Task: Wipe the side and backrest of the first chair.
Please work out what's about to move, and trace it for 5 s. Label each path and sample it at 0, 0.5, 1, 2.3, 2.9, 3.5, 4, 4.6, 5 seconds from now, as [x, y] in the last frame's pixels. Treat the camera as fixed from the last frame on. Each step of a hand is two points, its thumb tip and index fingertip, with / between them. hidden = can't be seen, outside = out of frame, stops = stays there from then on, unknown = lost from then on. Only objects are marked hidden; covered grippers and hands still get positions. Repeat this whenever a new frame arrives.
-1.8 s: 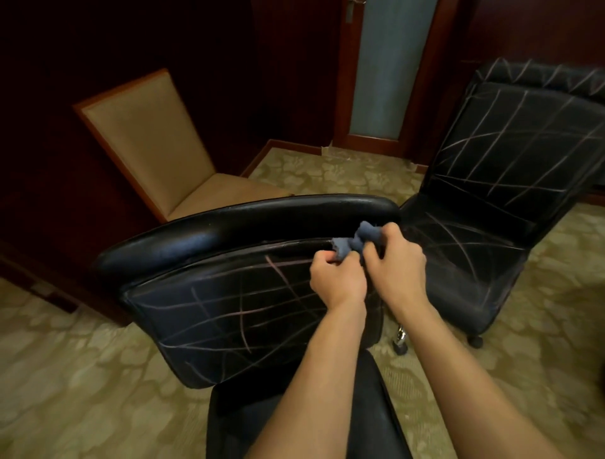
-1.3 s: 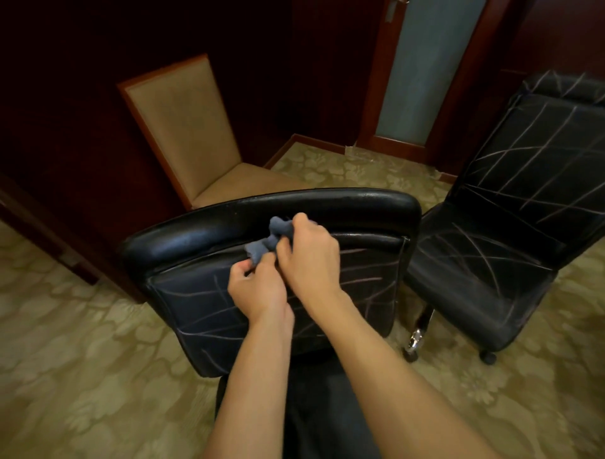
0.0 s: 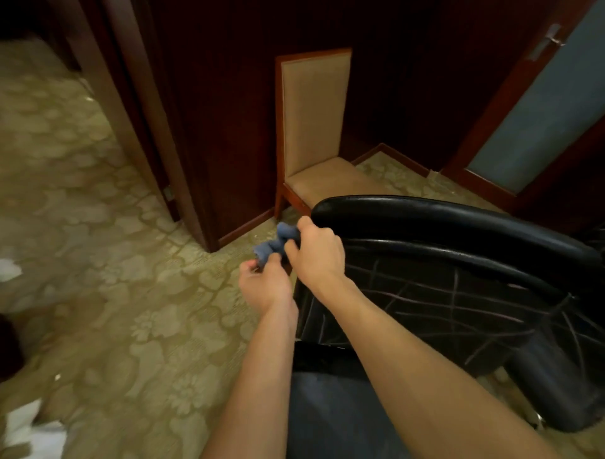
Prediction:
blue cloth: [277, 243] [309, 238] [344, 231] [352, 281] [361, 259] [366, 228] [352, 270] [342, 284] [330, 333]
left hand: [273, 255]/[266, 259] [301, 248]/[294, 241] [336, 247]/[334, 239] [337, 278]/[335, 270] [350, 260]/[344, 254] [352, 226]/[346, 221] [340, 266]/[333, 260] [334, 284]/[329, 279] [323, 331]/[315, 329]
right hand: [288, 236]/[295, 231] [321, 240]/[328, 236] [358, 243]/[364, 240] [370, 284]/[367, 291] [377, 265]/[375, 272] [381, 232]/[382, 236] [366, 271]/[367, 278] [353, 287]/[356, 292] [338, 335]/[341, 338]

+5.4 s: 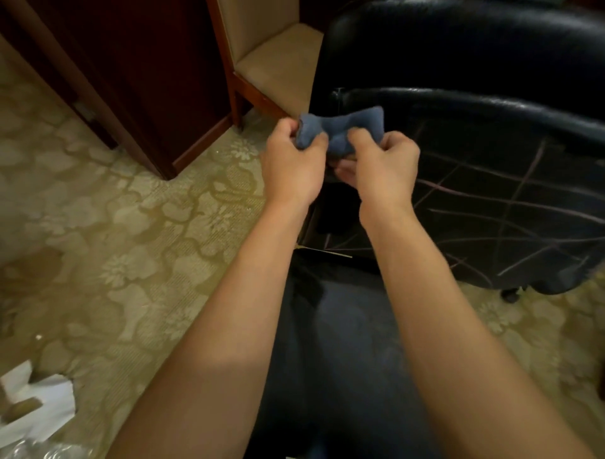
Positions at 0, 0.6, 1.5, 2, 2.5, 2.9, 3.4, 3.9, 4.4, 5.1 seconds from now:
blue cloth: [339, 130] [313, 259] [312, 254] [323, 242] [323, 244] [347, 204] [394, 148] [518, 84] [594, 75] outside
left hand: [323, 130]/[315, 128] [302, 260]/[299, 258] [305, 253]/[303, 245] [310, 241]/[309, 235] [310, 242]/[308, 236] [329, 202]/[323, 196] [378, 151]/[372, 130] [476, 82]/[451, 90] [576, 73]/[547, 62] outside
right hand: [354, 133]/[358, 144] [323, 263]/[324, 267] [319, 259]/[322, 253] [334, 246]/[333, 243] [335, 243]/[333, 244] [363, 210]/[363, 207] [428, 151]/[430, 143] [562, 88]/[556, 64] outside outside

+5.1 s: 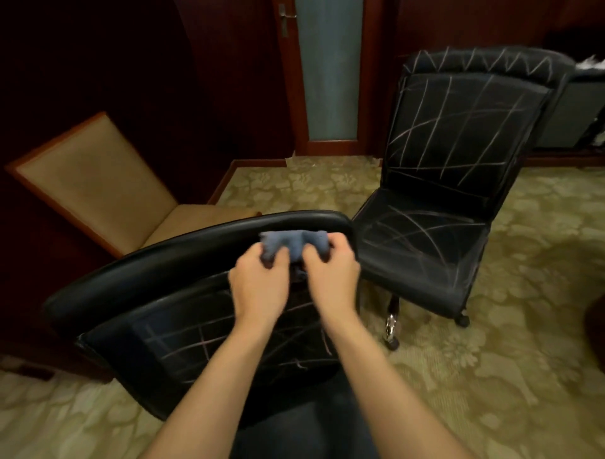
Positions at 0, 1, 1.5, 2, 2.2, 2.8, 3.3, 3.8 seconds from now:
blue cloth: [295, 244] [366, 315] [351, 278] [352, 274] [351, 300] [352, 337] [348, 304] [357, 337]
left hand: [282, 248]/[283, 246] [364, 317]/[364, 332] [346, 283]/[356, 293] [351, 280]/[355, 281] [352, 303]/[357, 309] [348, 346]/[355, 350] [346, 313]/[354, 318] [356, 347]/[360, 350]
right hand: [308, 246]/[312, 242] [368, 313]/[371, 307] [362, 272]/[366, 265] [361, 268]/[366, 260] [360, 296]/[366, 286] [358, 337]/[361, 326] [354, 297]/[359, 288] [361, 328]/[367, 321]

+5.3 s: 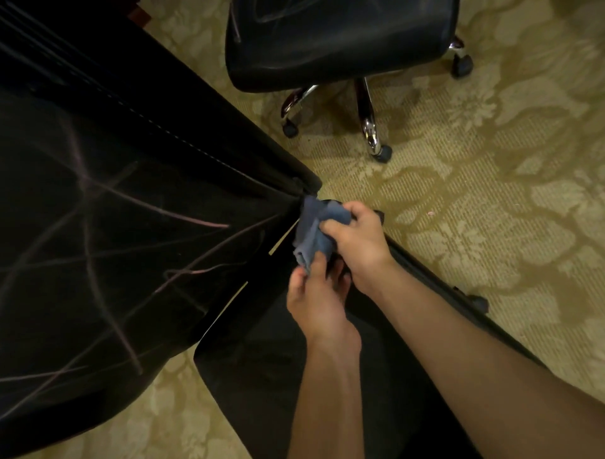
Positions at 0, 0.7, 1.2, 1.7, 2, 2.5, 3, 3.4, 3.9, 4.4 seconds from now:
blue cloth: [317, 230] [288, 224] [279, 242] [181, 352] [170, 367] [168, 353] [195, 324] [133, 354] [214, 302] [190, 293]
left hand: [324, 256]/[321, 248] [279, 233]/[275, 227] [270, 251]/[269, 242] [174, 364]/[167, 357] [166, 371]/[154, 376] [159, 363]/[156, 350] [184, 335]/[191, 325] [121, 368]/[117, 362] [201, 309]/[204, 302] [174, 304]/[167, 296]
right hand: [322, 227]/[329, 222] [295, 214]/[300, 204] [283, 235]/[285, 221] [182, 351]/[183, 335] [174, 370]/[178, 349] [171, 351]/[169, 341] [200, 318]/[202, 305] [141, 348]/[146, 334] [223, 292]/[226, 283] [202, 279]/[207, 270]

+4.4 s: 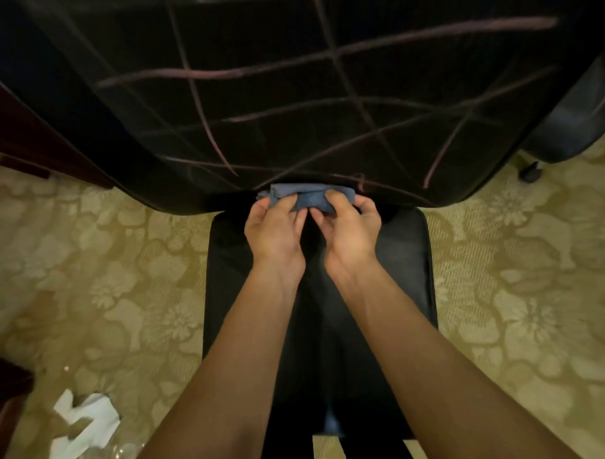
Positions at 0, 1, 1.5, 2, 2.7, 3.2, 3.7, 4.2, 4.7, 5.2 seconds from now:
blue cloth: [310, 196] [347, 209] [368, 203] [393, 206] [398, 208] [431, 112] [446, 74] outside outside [394, 126]
left hand: [295, 195]/[284, 183] [343, 210]/[340, 204] [359, 209]/[349, 196] [385, 212]/[374, 208] [392, 218]/[385, 215] [413, 122]/[391, 118] [417, 91]/[388, 87] outside outside [371, 121]/[362, 152]
right hand: [328, 193]/[337, 190] [372, 209]/[377, 203] [391, 209]/[405, 203] [415, 207]/[429, 203] [420, 211]/[432, 206] [472, 110]/[499, 109] [507, 52]/[535, 50] outside outside [425, 128]/[444, 123]

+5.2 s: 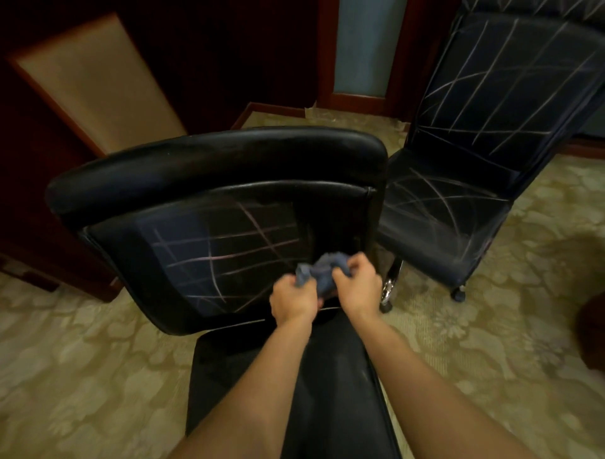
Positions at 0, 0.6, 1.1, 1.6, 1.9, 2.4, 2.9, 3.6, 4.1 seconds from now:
blue cloth: [322, 271] [349, 234] [339, 241] [361, 237] [346, 293] [347, 272] [298, 191] [303, 212] [285, 227]
left hand: [311, 268]/[308, 282] [331, 234]/[331, 239] [320, 247]/[320, 246] [350, 246]/[350, 250] [338, 291]/[337, 296] [334, 271]/[334, 274] [286, 191]/[278, 193] [284, 208]/[281, 213] [270, 222]/[266, 225]
right hand: [337, 272]/[344, 270] [364, 234]/[370, 233] [357, 232]/[362, 231] [376, 231]/[381, 232] [359, 293]/[363, 296] [362, 264]/[360, 273] [313, 191]/[327, 188] [321, 201]/[333, 204] [304, 220]/[311, 222]

